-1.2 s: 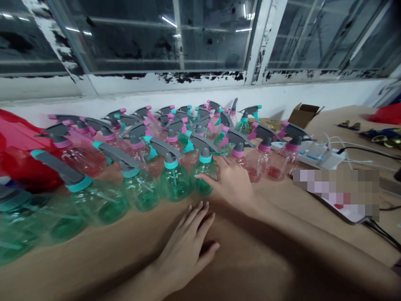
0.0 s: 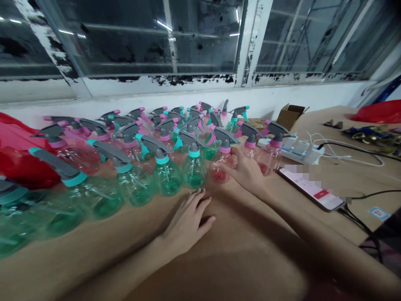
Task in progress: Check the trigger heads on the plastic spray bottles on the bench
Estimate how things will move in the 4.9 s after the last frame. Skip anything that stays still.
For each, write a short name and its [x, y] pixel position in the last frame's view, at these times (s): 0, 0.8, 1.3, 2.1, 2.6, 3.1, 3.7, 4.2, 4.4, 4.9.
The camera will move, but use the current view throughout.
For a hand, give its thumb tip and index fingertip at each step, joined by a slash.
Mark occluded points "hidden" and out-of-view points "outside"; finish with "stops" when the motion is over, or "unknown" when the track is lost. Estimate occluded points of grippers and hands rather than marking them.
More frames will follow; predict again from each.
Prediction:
pink spray bottle with pink and grey trigger: [222, 159] [215, 218] [165, 267] [159, 232] [162, 226] [166, 227] stops
left hand: [212, 217]/[211, 200] [217, 253]/[205, 202] unknown
right hand: [219, 163]/[228, 149] [206, 249]/[223, 215] [129, 286]/[135, 238] [131, 219]/[127, 210] [126, 223]/[137, 213] [139, 215]/[142, 206] [142, 215]/[143, 205] [143, 213]/[143, 204] [142, 215]/[143, 205] [139, 215]/[145, 210]

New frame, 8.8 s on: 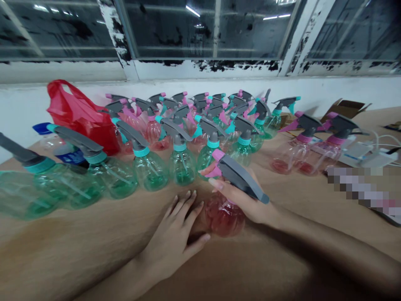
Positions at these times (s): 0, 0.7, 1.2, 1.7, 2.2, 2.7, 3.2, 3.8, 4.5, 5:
pink spray bottle with pink and grey trigger: [226, 201] [228, 202] [227, 203] [227, 203] [227, 203] [228, 203] [227, 203] [231, 206] [280, 165] [264, 147]
left hand: [209, 236]/[204, 205] [208, 236]/[204, 205] [208, 236]/[204, 206] [208, 236]/[204, 206] [208, 237]/[204, 206] [208, 236]/[204, 205] [208, 236]/[203, 206] [207, 233]/[204, 205] [243, 226]/[244, 207] [253, 211]/[257, 196]
right hand: [211, 187]/[208, 175] [212, 187]/[218, 189] [211, 189]/[209, 180] [211, 189]/[207, 179] [212, 188]/[208, 179] [208, 189]/[216, 190] [208, 194]/[204, 178] [220, 227]/[213, 178] [280, 172]/[279, 156] [262, 151]/[268, 134]

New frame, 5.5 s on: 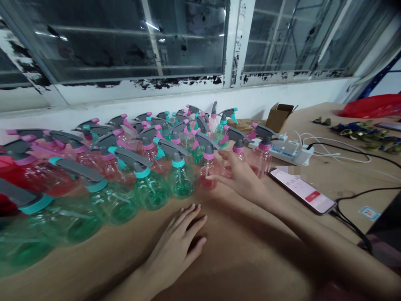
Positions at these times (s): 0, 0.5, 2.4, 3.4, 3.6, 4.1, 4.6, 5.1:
pink spray bottle with pink and grey trigger: [237, 153] [233, 156] [139, 274] [138, 267] stops
left hand: [201, 238]/[207, 219] [201, 235]/[208, 218] outside/[132, 258] outside/[137, 256] outside/[137, 256] outside/[138, 257] stops
right hand: [211, 177]/[216, 155] [237, 158]/[244, 149] outside/[50, 286] [91, 265]/[99, 259] [92, 267]/[95, 249] [96, 268]/[91, 249] [100, 268]/[95, 249] [95, 268]/[95, 249]

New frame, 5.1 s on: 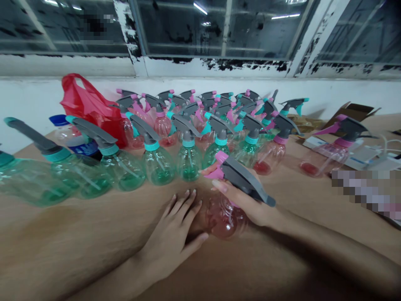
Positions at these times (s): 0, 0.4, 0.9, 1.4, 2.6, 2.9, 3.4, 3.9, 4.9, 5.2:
right hand: [215, 186]/[209, 176] [216, 185]/[217, 189] [217, 188]/[210, 177] [217, 188]/[209, 176] [216, 185]/[222, 191] [215, 185]/[210, 177] stops

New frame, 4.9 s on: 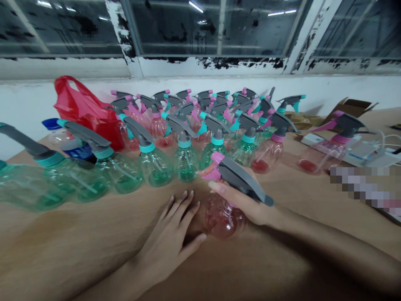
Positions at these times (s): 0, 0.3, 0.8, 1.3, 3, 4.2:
pink spray bottle with pink and grey trigger: [227, 202] [227, 202] [227, 202] [227, 202] hidden [305, 146]
left hand: [205, 236]/[200, 205] [204, 236]/[200, 205] [205, 236]/[200, 204] [205, 236]/[200, 204] [205, 235]/[200, 204] [279, 210]/[277, 189]

